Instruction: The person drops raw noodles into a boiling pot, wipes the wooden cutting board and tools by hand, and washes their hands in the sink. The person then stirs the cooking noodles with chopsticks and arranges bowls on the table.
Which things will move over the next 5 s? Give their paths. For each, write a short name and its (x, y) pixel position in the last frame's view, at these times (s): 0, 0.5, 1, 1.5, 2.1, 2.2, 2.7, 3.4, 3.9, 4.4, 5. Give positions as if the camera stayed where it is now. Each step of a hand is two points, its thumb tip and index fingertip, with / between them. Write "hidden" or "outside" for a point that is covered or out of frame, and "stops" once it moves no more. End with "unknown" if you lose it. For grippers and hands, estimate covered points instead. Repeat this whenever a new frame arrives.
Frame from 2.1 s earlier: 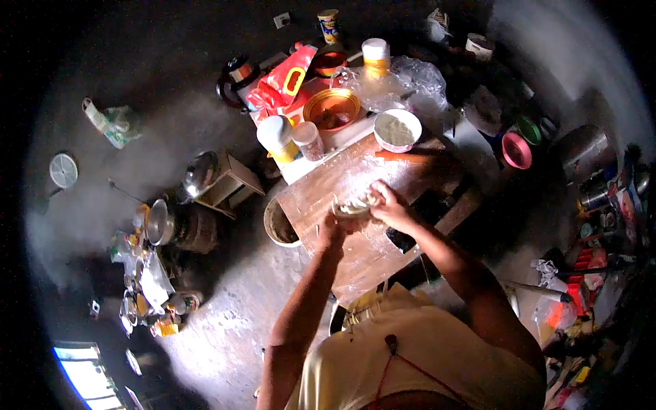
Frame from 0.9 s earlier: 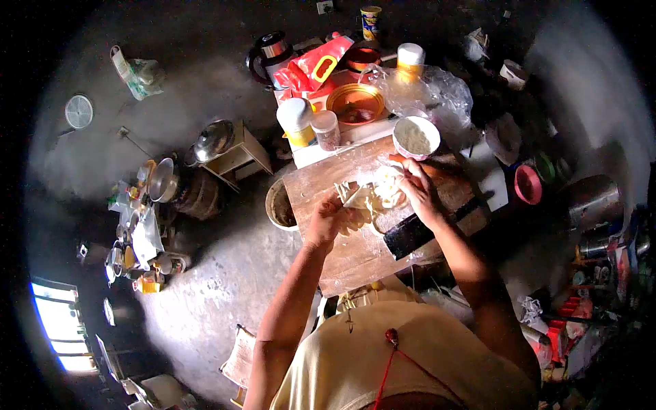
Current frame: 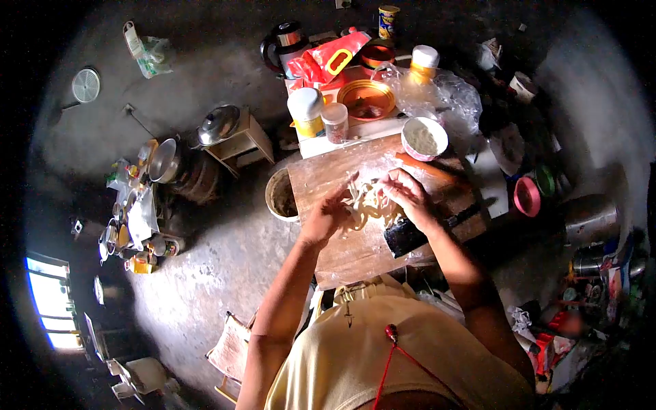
bunch of raw noodles: (372, 198) (367, 214) (374, 203) (381, 194) (382, 198) (384, 200) (383, 200) (368, 197) (346, 197) (331, 167) (300, 175)
left hand: (349, 212)/(356, 190) (354, 206)/(354, 182) (374, 233)/(366, 218) (361, 198)/(361, 179) (369, 217)/(367, 200) (378, 222)/(371, 196) (364, 209)/(357, 203) (353, 186)/(361, 174) (324, 176)/(346, 172) (312, 142)/(339, 130) (274, 152)/(301, 137)
right hand: (384, 191)/(382, 184) (379, 197)/(378, 189) (399, 212)/(386, 194) (395, 186)/(391, 169) (401, 195)/(395, 167) (403, 196)/(396, 170) (407, 189)/(400, 186) (372, 201)/(377, 180) (393, 199)/(390, 185) (378, 210)/(379, 204) (328, 195)/(327, 198)

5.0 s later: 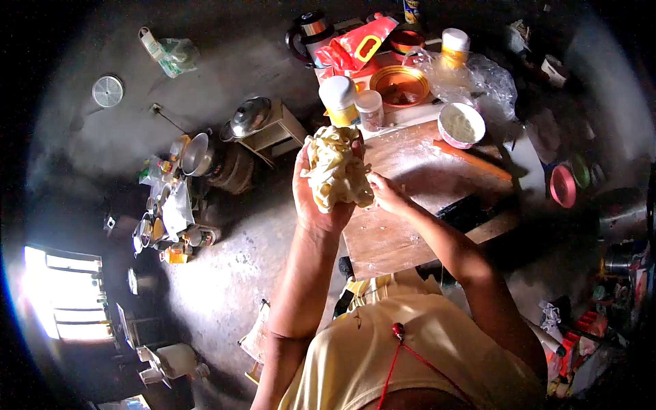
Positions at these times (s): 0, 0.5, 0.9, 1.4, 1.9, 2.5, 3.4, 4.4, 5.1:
bunch of raw noodles: (337, 167) (327, 177) (339, 180) (300, 199) (212, 222) (163, 223) (168, 153) (188, 151) (185, 153)
left hand: (309, 144)/(336, 128) (297, 153)/(321, 139) (311, 156)/(335, 143) (271, 180)/(290, 165) (193, 212)/(196, 203) (152, 220)/(153, 214) (161, 153)/(164, 149) (187, 157)/(189, 155) (182, 154)/(185, 151)
right hand: (366, 184)/(365, 188) (361, 199)/(365, 195) (409, 184)/(410, 173) (427, 190)/(426, 185) (378, 201)/(381, 200) (227, 181)/(229, 178) (166, 141)/(167, 143) (187, 140)/(189, 141) (185, 147)/(187, 147)

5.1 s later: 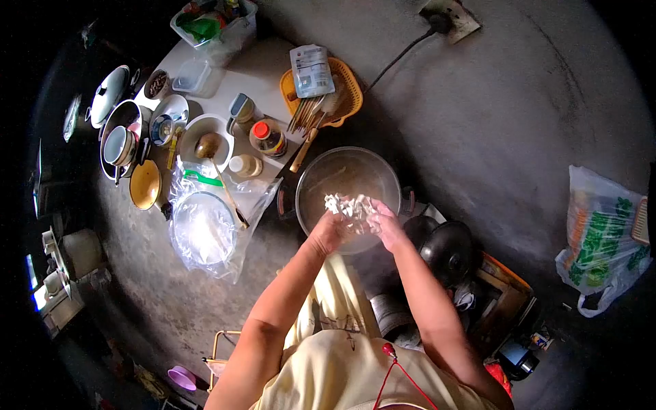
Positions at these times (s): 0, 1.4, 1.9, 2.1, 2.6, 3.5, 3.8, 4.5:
bunch of raw noodles: (352, 210) (356, 195) (347, 185) (352, 197) (352, 200) hidden hidden hidden
left hand: (348, 215)/(353, 201) (332, 189)/(335, 188) (330, 191)/(331, 190) (327, 203)/(326, 199) (324, 210)/(313, 199) (375, 251)/(377, 229) (421, 326)/(424, 305) (421, 409)/(425, 402)
right hand: (369, 216)/(365, 200) (378, 195)/(378, 185) (368, 185)/(367, 180) (380, 199)/(381, 195) (360, 238)/(359, 232) (371, 252)/(375, 240) (387, 321)/(390, 310) outside

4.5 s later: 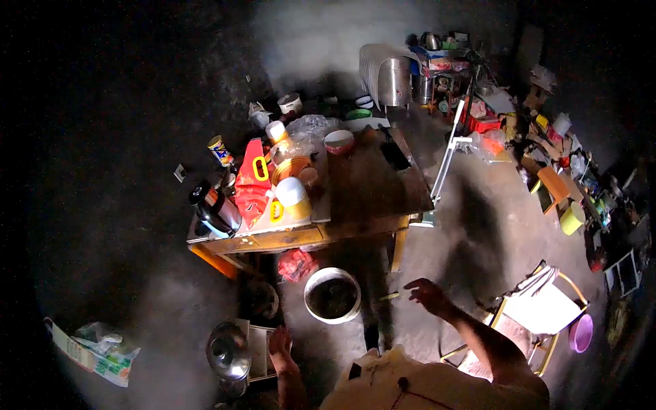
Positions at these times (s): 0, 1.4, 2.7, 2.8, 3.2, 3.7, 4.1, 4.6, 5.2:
black cleaver: (394, 154) (394, 154) (382, 169) (383, 169) (391, 163) (393, 157) (398, 162) (394, 162) (387, 198)
left hand: (281, 336)/(280, 328) (381, 195)/(363, 193) (415, 172)/(400, 166) (415, 172)/(399, 167) (393, 193)/(378, 184) (392, 181)/(379, 176) (386, 182)/(375, 176) (403, 171)/(392, 166) (388, 180)/(377, 184)
right hand: (413, 294)/(409, 287) (403, 138)/(395, 137) (400, 152)/(396, 150) (398, 149)/(395, 146) (412, 144)/(419, 142) (418, 159)/(415, 161) (420, 161)/(421, 161) (413, 154)/(411, 152) (412, 181)/(406, 183)

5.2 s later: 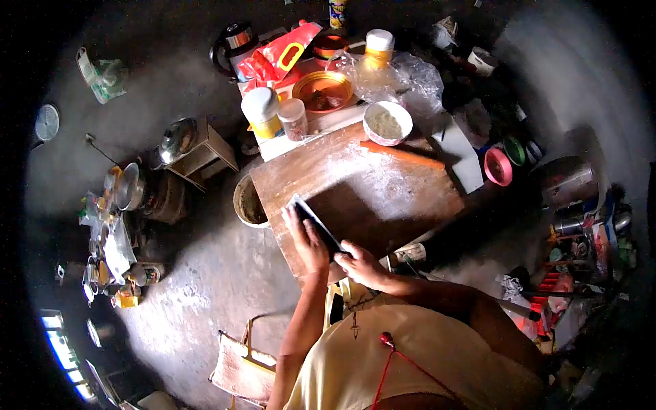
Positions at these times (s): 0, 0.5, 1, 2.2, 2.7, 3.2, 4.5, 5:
black cleaver: (318, 225) (303, 209) (355, 186) (377, 182) (377, 182) hidden hidden hidden
left hand: (308, 222)/(293, 207) (289, 215)/(297, 199) (279, 237)/(288, 216) (221, 267)/(230, 264) (190, 267)/(190, 262) (129, 233)/(128, 229) (98, 218)/(102, 216) (144, 295)/(150, 297)
right hand: (337, 258)/(342, 248) (345, 243)/(350, 243) (383, 206)/(383, 215) (222, 270)/(219, 267) (223, 235)/(224, 235) (156, 181)/(156, 183) (122, 186)/(123, 180) (125, 184)/(125, 183)

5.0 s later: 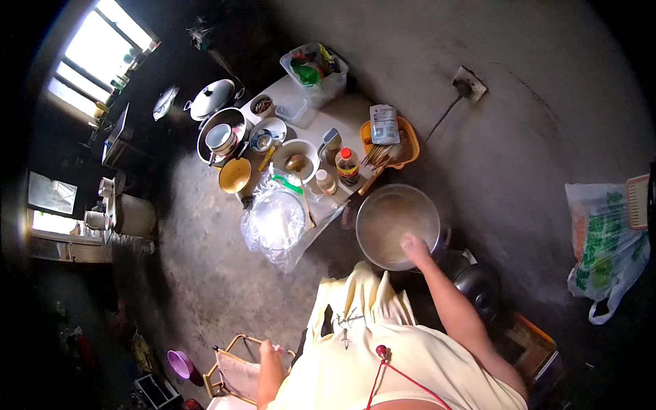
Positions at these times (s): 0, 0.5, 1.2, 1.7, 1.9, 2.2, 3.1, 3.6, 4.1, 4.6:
pair of wooden chopsticks: hidden hidden (378, 156) (366, 160) (360, 185) (304, 221) (379, 309) (407, 264) (374, 244) (388, 233)
left hand: (266, 337)/(269, 338) (257, 281)/(259, 278) (238, 271)/(241, 269) (238, 247)/(241, 244) (270, 230)/(276, 225) (325, 249)/(340, 248) (347, 308)/(354, 300) (268, 308)/(268, 304) (256, 321)/(258, 320) (249, 291)/(251, 287)
right hand: (406, 242)/(405, 232) (380, 184)/(378, 184) (365, 160)/(372, 167) (367, 175)/(364, 180) (358, 218)/(355, 222) (332, 266)/(335, 265) (387, 319)/(378, 318) (412, 265)/(411, 263) (366, 250)/(368, 245) (388, 241)/(389, 241)

